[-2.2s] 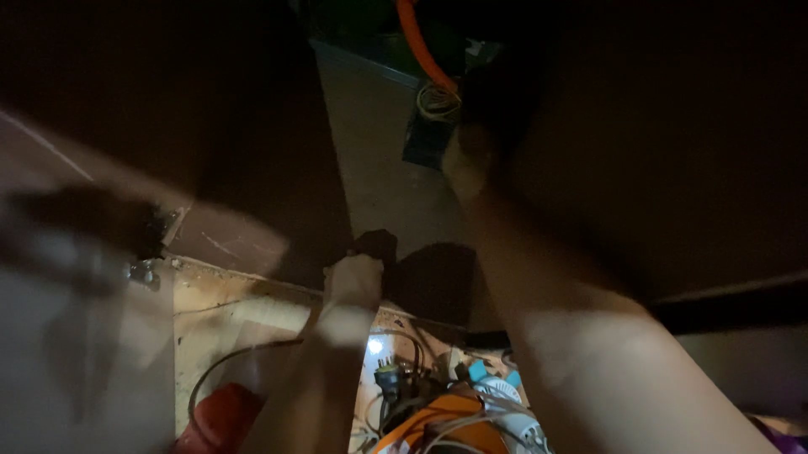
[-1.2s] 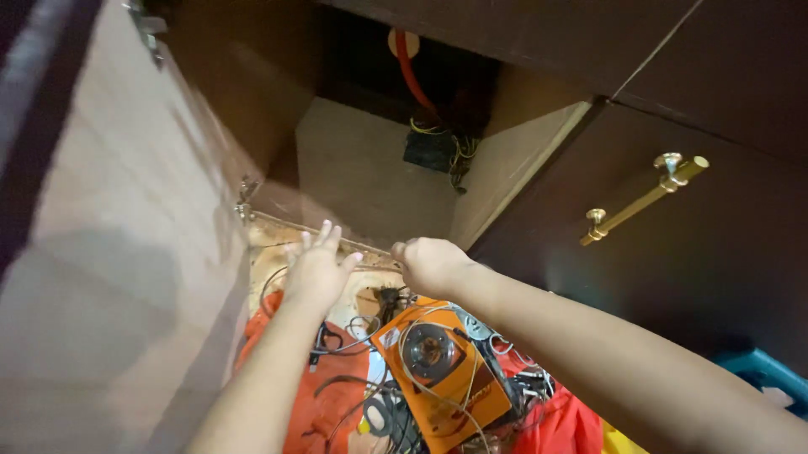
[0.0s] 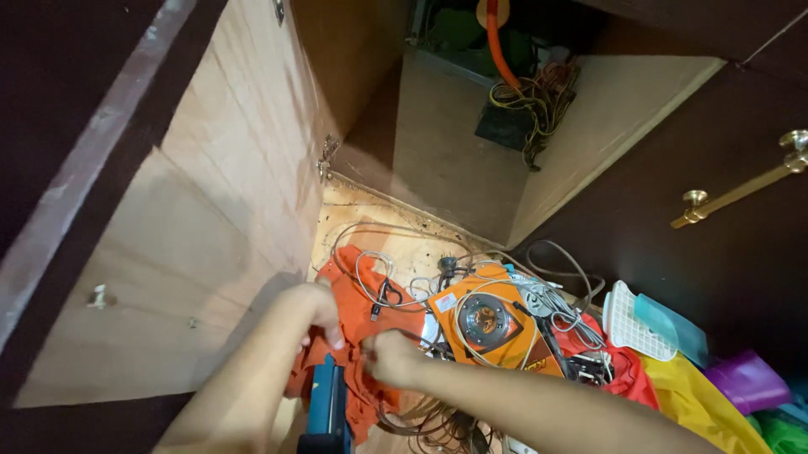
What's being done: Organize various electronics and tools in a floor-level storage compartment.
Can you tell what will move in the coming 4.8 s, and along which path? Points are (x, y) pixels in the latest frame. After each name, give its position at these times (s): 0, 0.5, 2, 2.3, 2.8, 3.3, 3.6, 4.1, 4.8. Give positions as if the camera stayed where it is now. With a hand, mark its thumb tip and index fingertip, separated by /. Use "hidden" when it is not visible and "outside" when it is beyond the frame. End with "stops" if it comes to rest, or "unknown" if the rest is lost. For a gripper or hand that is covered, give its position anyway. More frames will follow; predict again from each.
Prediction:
blue heat sealer: (327, 409) (327, 409) (365, 366) (357, 333) (362, 319) (364, 313) (371, 300) (375, 293) (402, 284)
orange fabric bag: (343, 322) (348, 329) (354, 286) (352, 255) (348, 247) (350, 244) (345, 238) (334, 234) (356, 219)
left hand: (330, 346)/(320, 295) (292, 338)/(292, 336) (364, 264)/(336, 263) (362, 276)/(353, 269) (364, 324)/(329, 323) (351, 302)/(325, 325) (347, 296)/(359, 307) (356, 287)/(372, 303) (330, 278)/(331, 265)
right hand: (371, 364)/(371, 363) (401, 346)/(389, 331) (399, 333)/(396, 336) (378, 294)/(379, 298) (374, 292)/(376, 292) (396, 250)/(388, 271) (376, 241)/(384, 262) (381, 232)/(365, 280) (431, 225)/(411, 258)

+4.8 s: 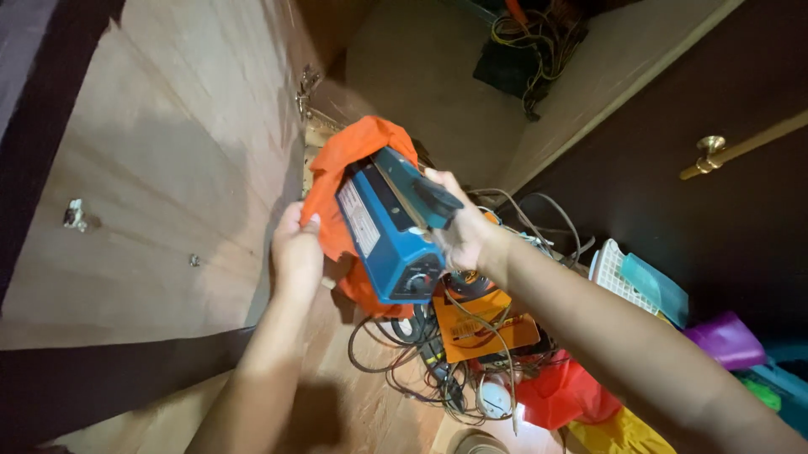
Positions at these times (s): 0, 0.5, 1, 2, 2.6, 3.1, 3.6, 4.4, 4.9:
blue heat sealer: (391, 227) (420, 233) (423, 252) (484, 278) (463, 191) (448, 116) (405, 70) (370, 21) (360, 26)
orange fabric bag: (347, 158) (366, 137) (397, 148) (347, 205) (341, 300) (351, 173) stops
left hand: (316, 216)/(318, 203) (332, 180)/(339, 155) (384, 200)/(402, 173) (359, 192)/(357, 194) (359, 249)/(357, 231) (468, 126)/(430, 112) (412, 145)/(371, 101) (368, 78)/(335, 56) (355, 81)/(322, 57)
right hand: (427, 166)/(402, 203) (448, 189)/(439, 212) (452, 188)/(430, 219) (560, 233)/(547, 278) (536, 167)/(513, 208) (485, 86)/(456, 117) (414, 45)/(395, 74) (421, 113)/(434, 99) (428, 136)/(434, 125)

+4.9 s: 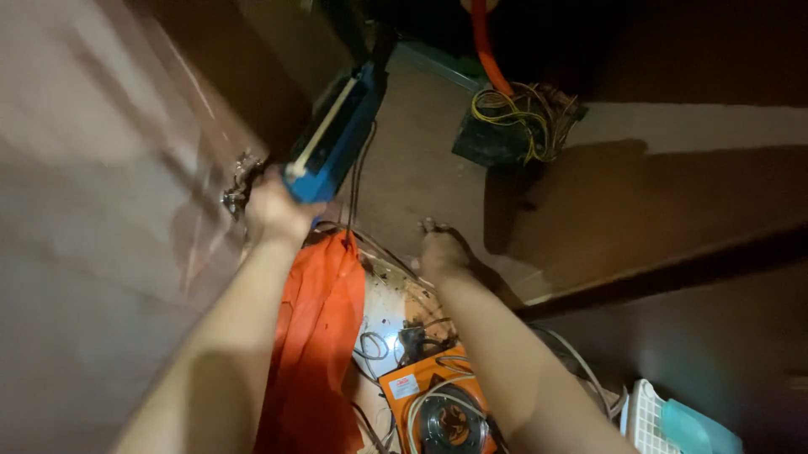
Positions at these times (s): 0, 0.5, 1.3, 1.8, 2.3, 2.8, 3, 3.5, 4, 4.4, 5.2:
blue heat sealer: (331, 139) (320, 163) stops
orange fabric bag: (318, 340) (320, 354) (334, 407) (317, 422) (312, 417) (302, 433) (303, 438) (333, 425) (343, 410) (331, 381) (310, 405)
black cable bundle: hidden hidden (358, 337) (358, 337) (305, 390) (312, 382) (321, 387) (356, 312) (405, 224) (379, 215) (376, 250)
left hand: (324, 209)/(281, 179) (334, 270)/(308, 267) (307, 349)/(307, 340) (276, 393)/(273, 357) (278, 390)/(267, 366) (257, 418)/(265, 384) (260, 425)/(271, 378) (272, 446)/(280, 427) outside (380, 396)/(320, 336) (309, 246)/(355, 284)
right hand: (420, 256)/(426, 240) (414, 266)/(416, 260) (396, 333)/(385, 317) (347, 366)/(353, 338) (328, 432)/(307, 382) (343, 412)/(312, 396) (339, 423)/(325, 397) (369, 319)/(371, 304) (422, 218)/(403, 224) (394, 218)/(385, 213) (395, 253)/(392, 243)

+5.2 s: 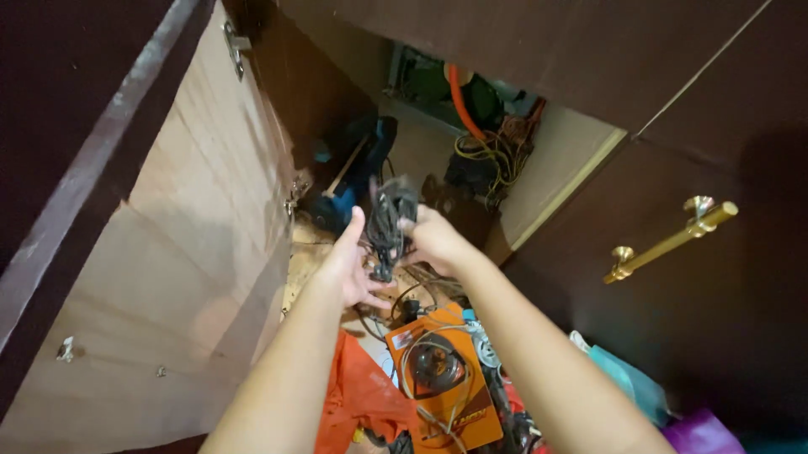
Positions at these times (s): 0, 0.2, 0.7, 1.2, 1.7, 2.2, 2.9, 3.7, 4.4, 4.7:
blue heat sealer: (353, 170) (353, 170) (353, 170) (353, 170) (353, 170) (360, 154) (367, 149) (383, 128) (380, 140) (380, 140)
black cable bundle: (389, 221) (384, 233) (357, 204) (311, 97) (319, 157) (326, 171) stops
left hand: (352, 202)/(374, 244) (364, 187)/(383, 227) (380, 200)/(362, 196) (304, 89)/(299, 79) (341, 148)/(308, 153) (343, 211)/(320, 179) (349, 206)/(332, 181) (352, 178)/(345, 164) (333, 236)/(320, 225) (320, 241)/(308, 237)
right hand: (401, 220)/(400, 217) (403, 234)/(407, 230) (388, 242)/(390, 213) (410, 241)/(408, 229) (359, 222)/(373, 204) (370, 213)/(381, 189) (400, 212)/(394, 215) (396, 241)/(399, 235) (404, 241)/(398, 237) (408, 274)/(402, 260)

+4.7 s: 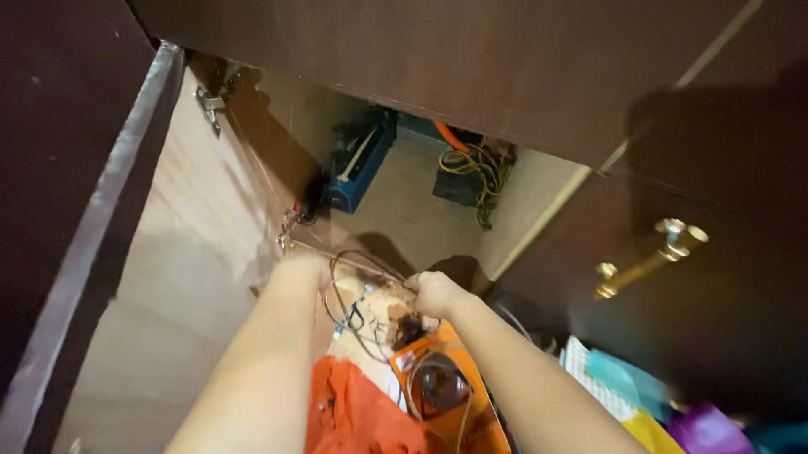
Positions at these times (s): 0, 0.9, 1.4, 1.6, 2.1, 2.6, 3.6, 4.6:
orange blister pack: (442, 388) (442, 388) (442, 388) (452, 412) (467, 404) (439, 299) (412, 251) (311, 146)
brown power cord with black plug: (408, 328) (408, 328) (408, 328) (424, 335) (420, 355) (404, 360) (422, 318) (422, 318)
left hand: (316, 290)/(303, 285) (409, 326)/(409, 316) (453, 389)/(449, 388) (445, 369)/(431, 371) (442, 345)/(448, 343) (420, 371)/(398, 356) (397, 271)/(372, 272) (307, 191)/(300, 184)
right hand: (410, 301)/(402, 287) (479, 333)/(485, 332) (458, 350)/(470, 349) (456, 339)/(461, 334) (484, 345)/(474, 333) (483, 266)/(479, 263) (440, 263)/(442, 252) (369, 228)/(373, 225)

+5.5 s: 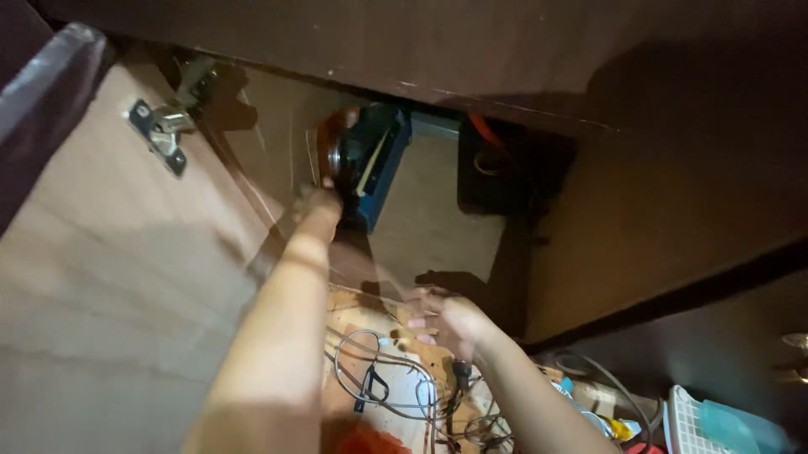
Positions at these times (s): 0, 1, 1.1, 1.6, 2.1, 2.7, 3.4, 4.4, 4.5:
orange blister pack: (333, 151) (336, 175) stops
coiled grey cable: outside outside outside outside outside outside outside (679, 373) (657, 374)
left hand: (321, 188)/(314, 191) (348, 266)/(335, 264) (355, 287)/(346, 286) (421, 343)/(396, 322) (502, 424)/(482, 394) outside outside/(570, 440) (569, 389)/(573, 394) (555, 369)/(560, 379)
right hand: (423, 293)/(414, 295) (437, 309)/(431, 309) (441, 308)/(437, 307) (470, 339)/(463, 327) (553, 411)/(538, 398) outside outside/(598, 430) (647, 392)/(625, 351) (621, 403)/(612, 368)

